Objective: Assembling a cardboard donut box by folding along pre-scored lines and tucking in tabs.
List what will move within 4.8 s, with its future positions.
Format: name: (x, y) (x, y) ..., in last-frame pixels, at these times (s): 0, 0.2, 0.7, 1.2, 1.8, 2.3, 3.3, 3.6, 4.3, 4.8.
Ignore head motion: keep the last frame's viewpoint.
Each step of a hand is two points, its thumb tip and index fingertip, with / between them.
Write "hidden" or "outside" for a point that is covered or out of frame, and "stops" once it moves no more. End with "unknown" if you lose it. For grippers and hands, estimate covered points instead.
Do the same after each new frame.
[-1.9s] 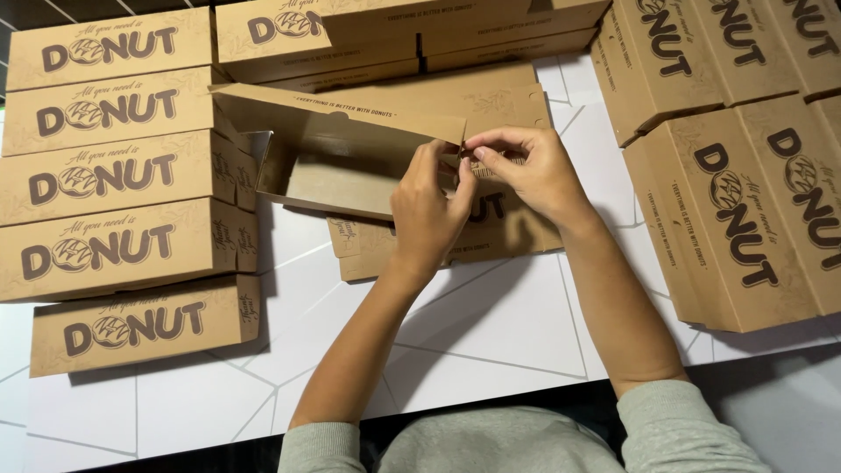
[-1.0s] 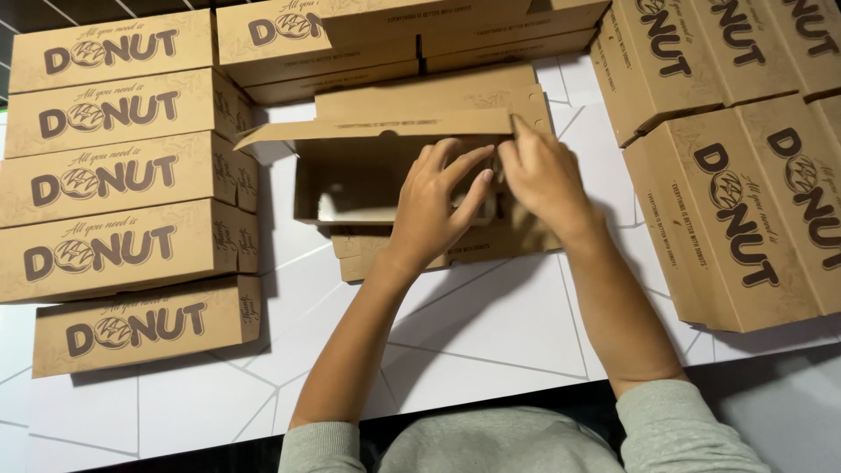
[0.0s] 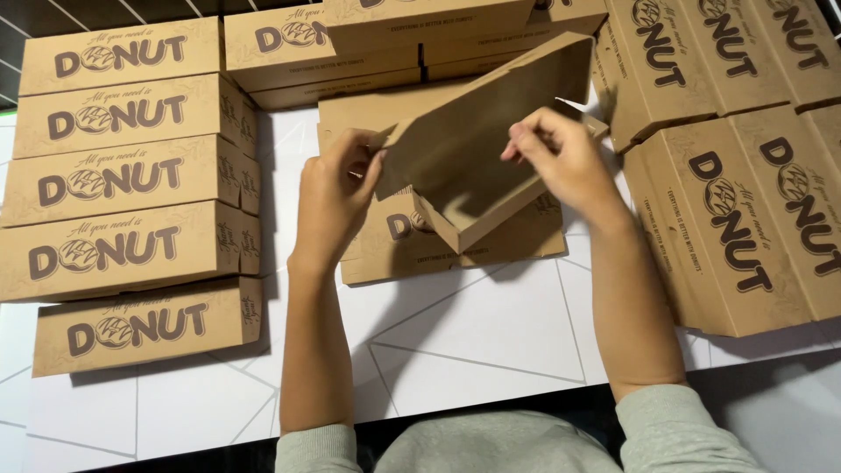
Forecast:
brown cardboard donut box: (489, 147) (542, 163) (544, 158) (544, 161) (546, 161) (525, 160) (437, 162) (439, 162) (439, 165) (440, 156)
left hand: (384, 155)/(382, 142) (434, 179)/(439, 164) (445, 172)/(444, 160) (446, 171)/(446, 162) (456, 177)/(448, 162) (425, 170)/(409, 158) (322, 154)/(322, 134) (324, 157)/(324, 141) (324, 164)/(327, 135) (322, 169)/(342, 126)
right hand: (513, 129)/(510, 145) (471, 173)/(464, 193) (457, 165)/(473, 158) (469, 172)/(470, 148) (459, 175)/(459, 149) (450, 194)/(426, 156) (561, 129)/(553, 96) (547, 132)/(541, 106) (557, 136)/(533, 114) (560, 127)/(540, 117)

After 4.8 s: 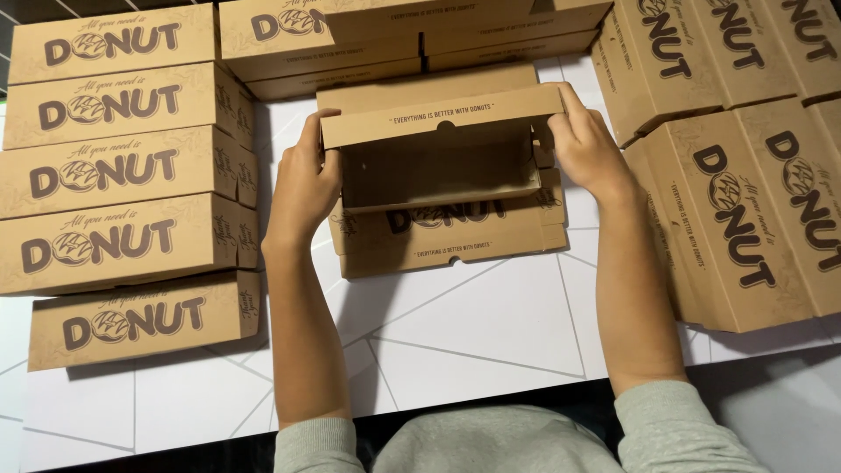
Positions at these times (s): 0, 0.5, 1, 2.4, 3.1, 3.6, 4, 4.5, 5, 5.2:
brown cardboard donut box: (440, 150) (439, 151) (444, 163) (433, 184) (438, 183) (434, 189) (435, 178) (152, 297) (104, 324) (109, 322)
left hand: (320, 162)/(340, 119) (316, 151)/(319, 114) (344, 179)/(350, 118) (482, 190)/(472, 148) (374, 205)/(341, 173) (333, 210)/(324, 173) (382, 211)/(334, 188) (44, 351)/(54, 302) (7, 379)/(39, 383) (29, 379)/(26, 396)
right hand: (562, 120)/(542, 110) (561, 120)/(534, 102) (537, 150)/(526, 110) (487, 142)/(486, 137) (507, 175)/(531, 129) (513, 183)/(526, 132) (515, 188)/(530, 144) (517, 193)/(503, 164) (511, 197)/(498, 179) (511, 199)/(497, 182)

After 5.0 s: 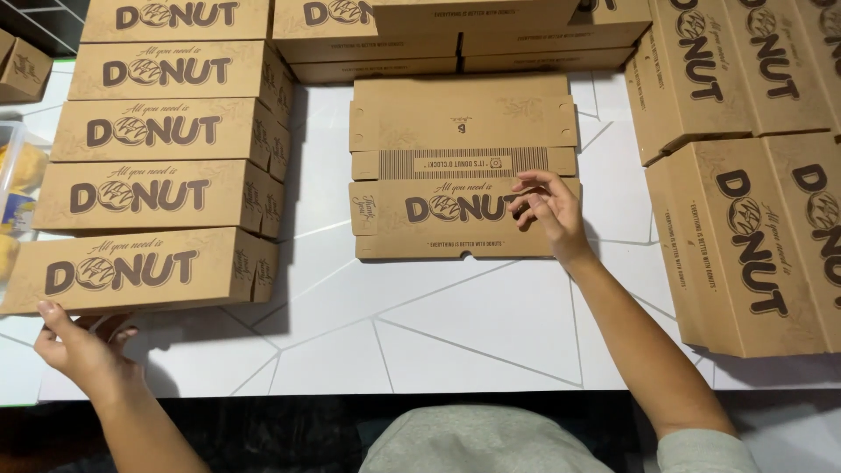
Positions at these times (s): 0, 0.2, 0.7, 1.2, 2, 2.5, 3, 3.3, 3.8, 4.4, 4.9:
flat unfolded donut box blank: (463, 164) (463, 164) (463, 164) (463, 164) (463, 164) (463, 164) (464, 160) (464, 160) (481, 139) (465, 167) (457, 170)
left hand: (40, 305)/(66, 315) (58, 309)/(52, 326) (102, 317)/(113, 309) (240, 308)/(195, 266) (444, 255)/(446, 229) (442, 255)/(442, 230) (371, 213)/(376, 202) (360, 202)/(366, 195) (315, 162)/(337, 149) (324, 114)/(328, 119) (369, 125)/(342, 99)
right hand: (530, 196)/(519, 178) (530, 198)/(518, 181) (485, 241)/(486, 215) (474, 263)/(469, 224) (471, 262)/(466, 230) (470, 259)/(468, 231) (513, 250)/(526, 225) (567, 248)/(555, 213) (681, 180)/(638, 159) (604, 145)/(652, 89) (498, 267)/(494, 219)

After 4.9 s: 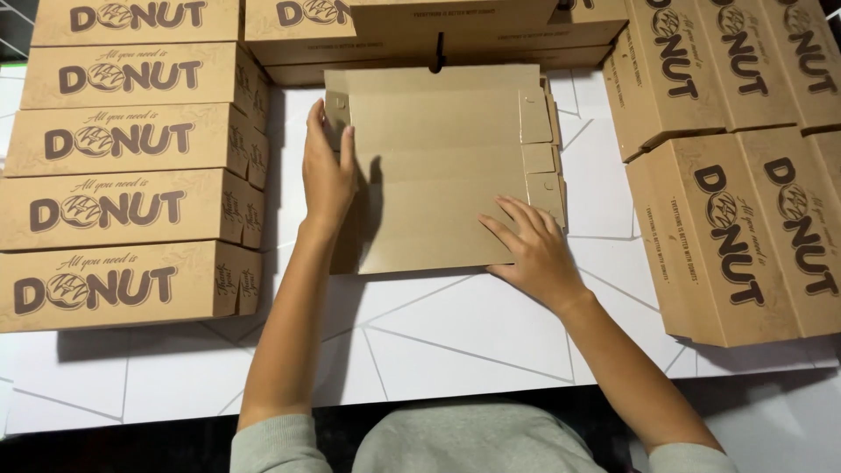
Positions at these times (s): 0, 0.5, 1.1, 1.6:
left hand: (349, 127)/(320, 101) (406, 241)/(415, 231) (338, 238)/(342, 231) (350, 230)/(338, 228)
right hand: (484, 266)/(479, 219) (511, 247)/(500, 220) (566, 231)/(554, 219) (556, 214)/(585, 204)

